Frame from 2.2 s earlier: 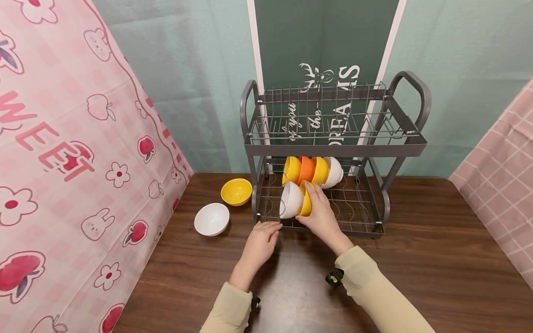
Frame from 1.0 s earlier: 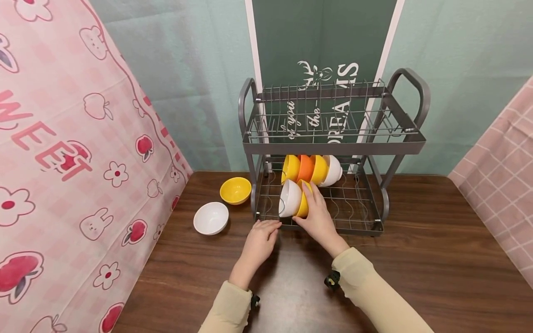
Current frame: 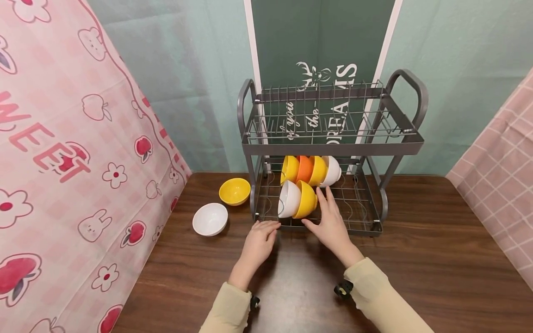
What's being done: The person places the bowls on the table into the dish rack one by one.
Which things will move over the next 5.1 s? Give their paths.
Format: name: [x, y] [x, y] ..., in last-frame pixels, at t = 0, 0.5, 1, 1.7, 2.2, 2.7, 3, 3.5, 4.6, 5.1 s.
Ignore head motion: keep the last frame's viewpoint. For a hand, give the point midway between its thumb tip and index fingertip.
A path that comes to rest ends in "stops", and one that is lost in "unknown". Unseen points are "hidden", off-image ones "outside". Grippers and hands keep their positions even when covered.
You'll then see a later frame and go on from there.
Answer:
white bowl: [210, 219] [210, 219] [210, 219] [210, 219] [210, 218] [210, 218] [210, 218] [210, 219] [214, 206] [231, 202]
left hand: [284, 229] [284, 230] [285, 231] [248, 220] [229, 221] [228, 227] [227, 232] [226, 233] [232, 221] [250, 218]
right hand: [317, 206] [334, 217] [339, 228] [339, 234] [338, 234] [338, 234] [338, 234] [338, 234] [338, 224] [334, 213]

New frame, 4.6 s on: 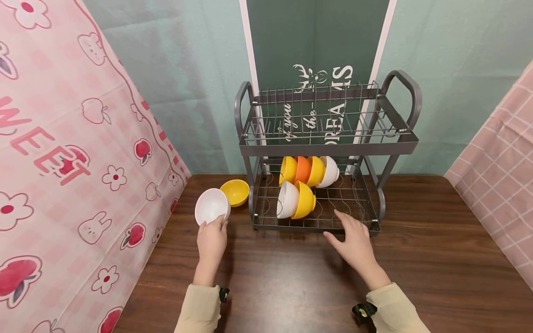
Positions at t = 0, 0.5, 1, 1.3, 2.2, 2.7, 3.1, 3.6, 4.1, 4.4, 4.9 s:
white bowl: [212, 207] [230, 202] [244, 201] [250, 203] [274, 205] [287, 211] [293, 217] [298, 222] [300, 219] [305, 216] [323, 201]
left hand: [230, 222] [248, 219] [262, 217] [269, 218] [294, 225] [305, 234] [308, 242] [310, 250] [307, 243] [290, 223] [279, 224]
right hand: [336, 224] [331, 213] [317, 214] [312, 215] [308, 215] [307, 216] [309, 220] [312, 225] [313, 222] [319, 218] [337, 204]

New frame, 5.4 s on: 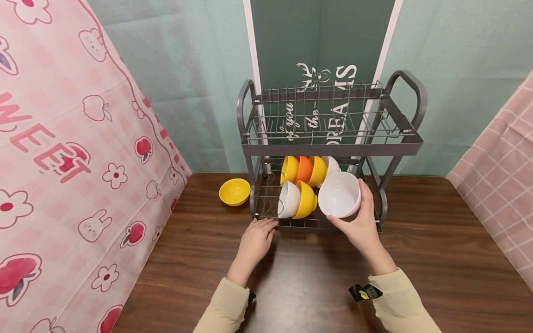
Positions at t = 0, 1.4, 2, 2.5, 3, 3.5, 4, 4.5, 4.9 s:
white bowl: [340, 195] [325, 201] stops
right hand: [350, 201] [329, 205] [322, 202] [319, 203] [317, 203] [318, 202] [323, 203] [337, 210] [342, 217]

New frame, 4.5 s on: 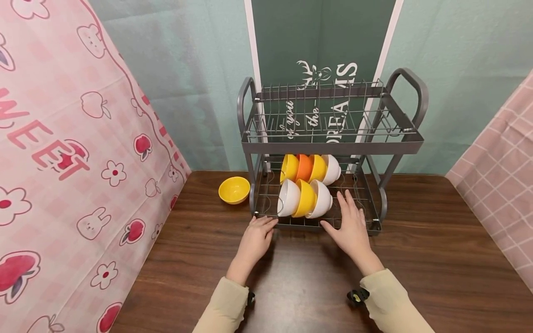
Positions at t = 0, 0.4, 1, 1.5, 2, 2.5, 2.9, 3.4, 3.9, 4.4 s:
yellow bowl: [234, 190] [234, 190] [234, 190] [234, 190] [234, 189] [233, 190] [232, 190] [227, 189] [228, 182] [229, 178]
left hand: [280, 227] [281, 227] [269, 222] [241, 203] [244, 200] [243, 205] [240, 206] [236, 204] [240, 197] [243, 197]
right hand: [337, 209] [342, 216] [340, 222] stops

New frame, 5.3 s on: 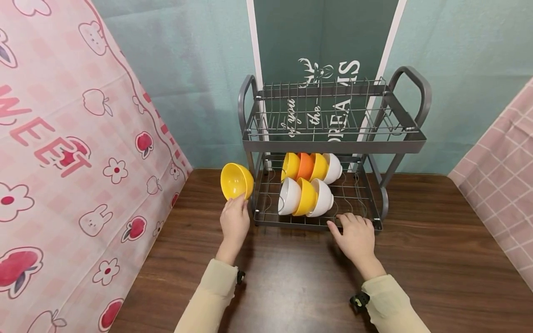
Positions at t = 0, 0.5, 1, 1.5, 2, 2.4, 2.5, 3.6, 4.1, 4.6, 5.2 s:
yellow bowl: [237, 181] [242, 183] [250, 181] [269, 184] [295, 196] [306, 205] [307, 207] [317, 211] [326, 205] [336, 199] [356, 192]
left hand: [251, 200] [257, 201] [265, 202] [282, 205] [304, 218] [314, 229] [315, 230] [314, 233] [290, 218] [284, 225] [282, 225]
right hand: [341, 222] [341, 219] [343, 214] [326, 207] [320, 210] [325, 211] [326, 212] [330, 215] [339, 208] [350, 203] [365, 195]

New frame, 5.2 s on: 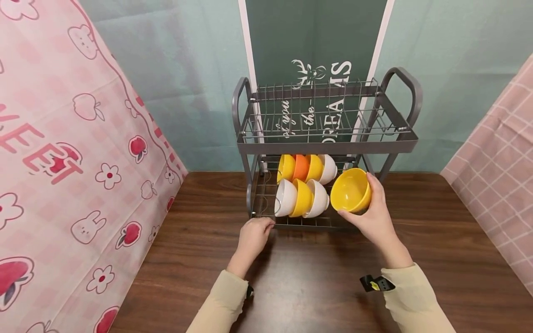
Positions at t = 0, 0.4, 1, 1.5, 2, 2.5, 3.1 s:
yellow bowl: [351, 191] [347, 196] [334, 198] [330, 198] [330, 199] [330, 198] hidden
right hand: [360, 194] [353, 199] [338, 200] [332, 201] stops

